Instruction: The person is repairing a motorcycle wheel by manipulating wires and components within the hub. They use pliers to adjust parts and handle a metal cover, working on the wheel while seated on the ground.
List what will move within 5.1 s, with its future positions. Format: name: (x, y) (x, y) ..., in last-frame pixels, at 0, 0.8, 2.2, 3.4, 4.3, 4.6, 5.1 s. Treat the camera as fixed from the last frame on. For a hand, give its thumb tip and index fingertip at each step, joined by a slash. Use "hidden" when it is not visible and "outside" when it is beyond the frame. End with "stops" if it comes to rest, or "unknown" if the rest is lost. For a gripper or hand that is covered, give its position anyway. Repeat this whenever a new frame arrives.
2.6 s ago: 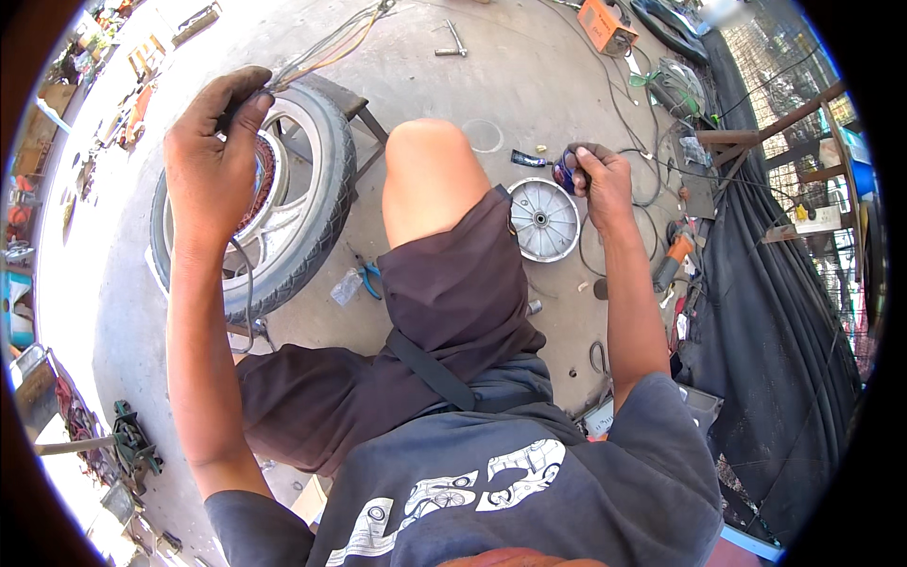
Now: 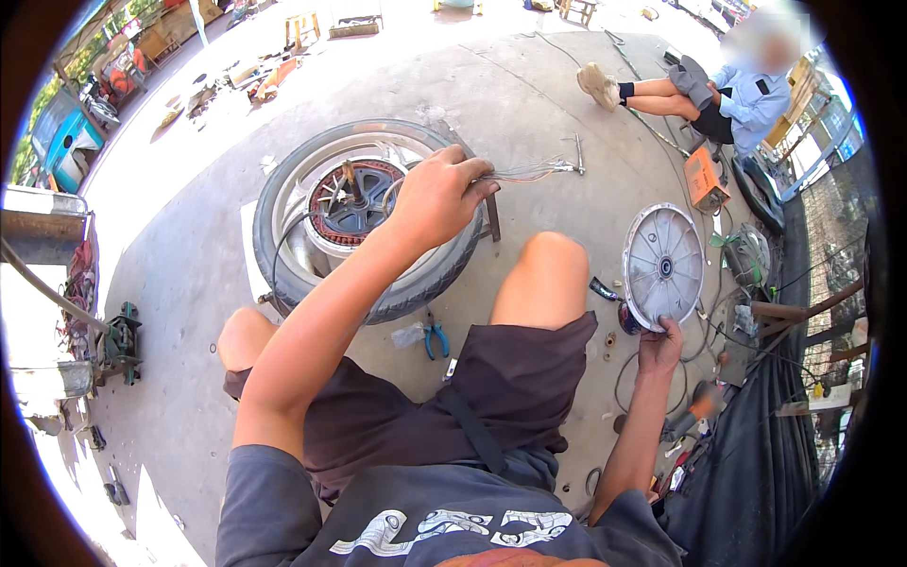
round silver ribbed hub cover: (665, 266) (607, 187) (568, 184) (549, 191) (546, 195) stops
motor cable with wire bundle: (507, 176) (513, 180) (492, 163) (503, 185) (514, 202) (509, 211) (518, 206)
left hand: (486, 186)/(485, 169) (482, 193)/(478, 179) (480, 165)/(493, 187) (496, 206)/(491, 177) (475, 219)/(504, 185) (484, 227)/(495, 199) (504, 224)/(515, 193)
right hand: (663, 317)/(664, 301) (647, 244)/(642, 223) (640, 232)/(622, 221) (623, 238)/(607, 230) (621, 237)/(605, 244) stops

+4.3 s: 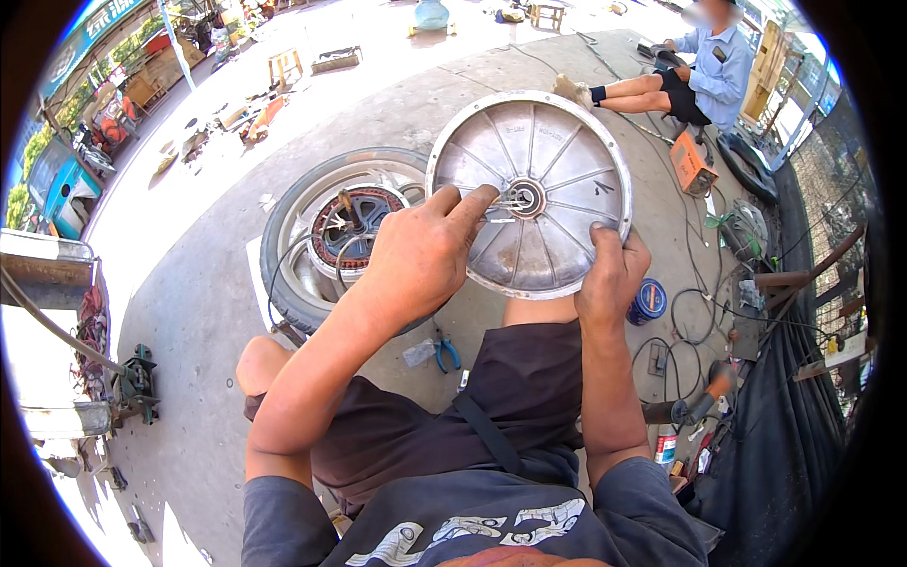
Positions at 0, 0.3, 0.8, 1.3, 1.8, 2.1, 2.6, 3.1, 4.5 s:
round silver ribbed hub cover: (527, 197) (525, 197) (525, 198) (523, 201) (521, 201) (520, 200) (513, 203) (503, 207) (485, 211)
motor cable with wire bundle: (496, 207) (493, 216) (500, 209) (502, 210) (489, 210) (479, 209) (490, 214) (480, 210) (461, 223)
left hand: (463, 227)/(485, 192) (472, 233)/(479, 206) (488, 227)/(496, 199) (488, 233)/(511, 189) (455, 219)/(497, 174) (459, 225)/(501, 197) (465, 223)/(485, 211) (463, 227)/(485, 209) (461, 224)/(463, 209)
right hand: (603, 225)/(589, 235) (600, 226)/(587, 232) (600, 225)/(586, 229) (598, 227)/(584, 230) (596, 227)/(582, 230) (596, 228)/(583, 234) (590, 228)/(579, 238) (577, 233)/(566, 235) (540, 237)/(541, 242)

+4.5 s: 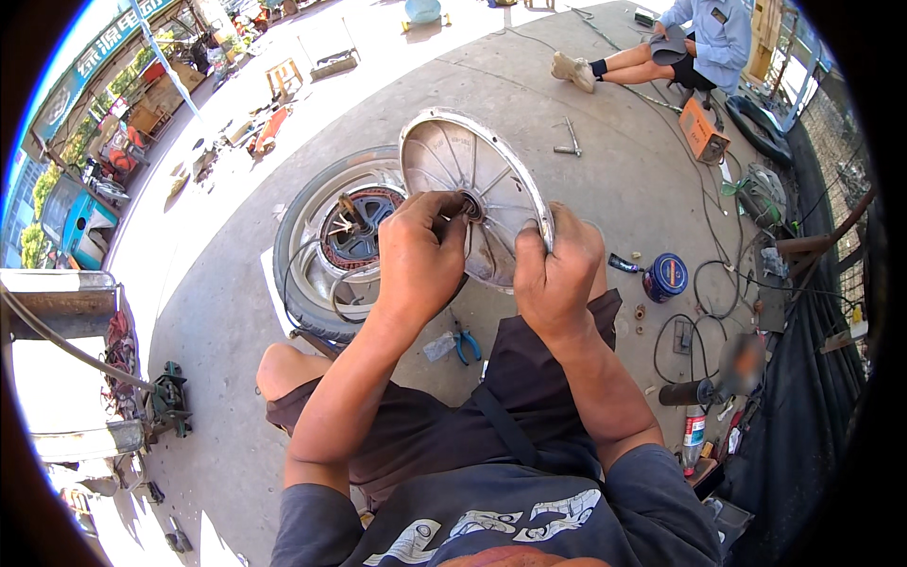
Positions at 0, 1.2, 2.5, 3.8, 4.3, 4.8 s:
round silver ribbed hub cover: (475, 201) (459, 214) (455, 219) stops
motor cable with wire bundle: (456, 215) (450, 224) (445, 231) (430, 235) (336, 281) (342, 284)
left hand: (457, 217)/(457, 201) (451, 232)/(444, 231) (441, 235)/(438, 224) (434, 238)/(429, 229) (435, 241)/(440, 229) (435, 236)/(439, 224)
right hand: (534, 222)/(536, 228) (506, 234)/(506, 216) (500, 234)/(502, 216) (500, 235)/(498, 222) (504, 230)/(500, 219) (517, 225)/(515, 232)

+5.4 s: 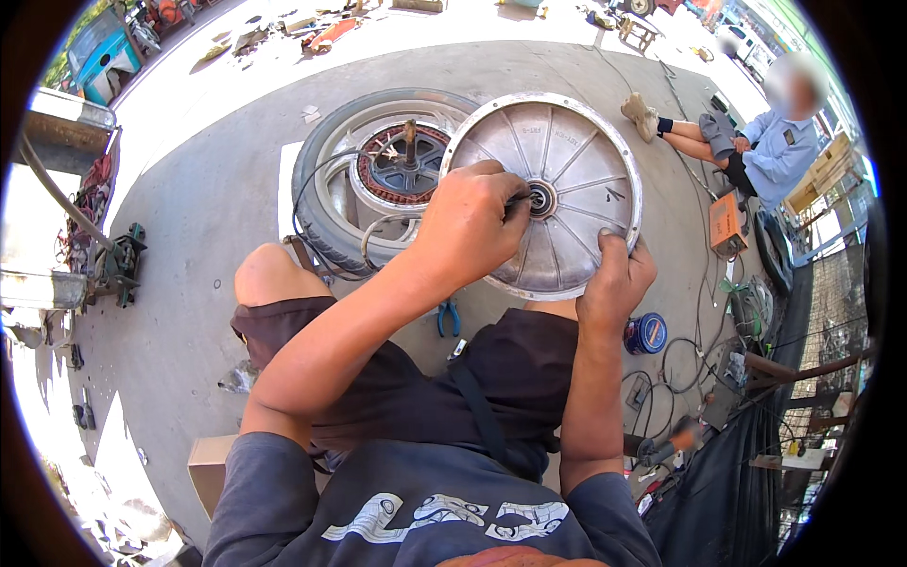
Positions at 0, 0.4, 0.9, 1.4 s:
motor cable with wire bundle: (516, 200) (408, 220) (402, 221) (393, 233)
left hand: (521, 203)/(524, 191) (527, 215)/(523, 210) (518, 217)/(524, 205) (506, 213)/(514, 198)
right hand: (610, 233)/(600, 237) (609, 234)/(598, 234) (595, 233)/(590, 246) (586, 236)/(582, 244)

